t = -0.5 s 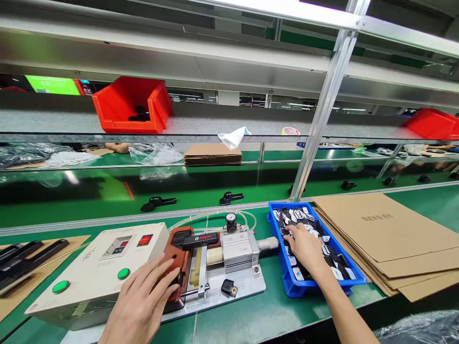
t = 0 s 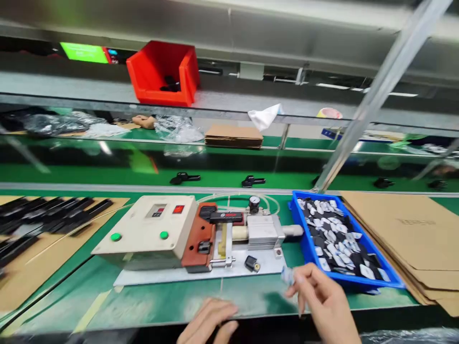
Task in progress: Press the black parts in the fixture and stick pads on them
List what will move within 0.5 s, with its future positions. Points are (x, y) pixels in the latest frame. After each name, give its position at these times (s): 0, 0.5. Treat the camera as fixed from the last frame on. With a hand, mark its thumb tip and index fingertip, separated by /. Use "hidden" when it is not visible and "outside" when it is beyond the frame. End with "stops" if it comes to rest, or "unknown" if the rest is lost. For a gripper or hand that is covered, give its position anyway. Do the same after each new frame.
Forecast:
small adhesive pad: (288, 277) outside

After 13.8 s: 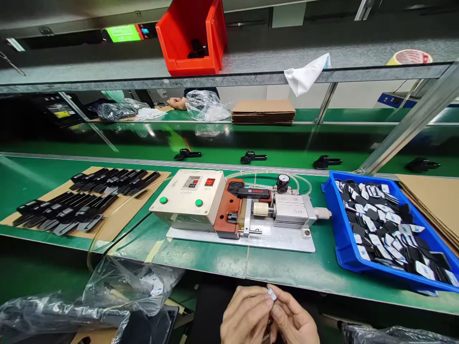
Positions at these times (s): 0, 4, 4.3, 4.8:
black plastic cap with brass insert: hidden (240, 305) (239, 313) (229, 273)
left hand: (270, 309)/(275, 303) (233, 306)/(240, 297) (232, 306)/(241, 302) unknown
right hand: (270, 303)/(267, 288) (242, 313)/(247, 303) (245, 303)/(241, 299) (231, 216)/(230, 213)

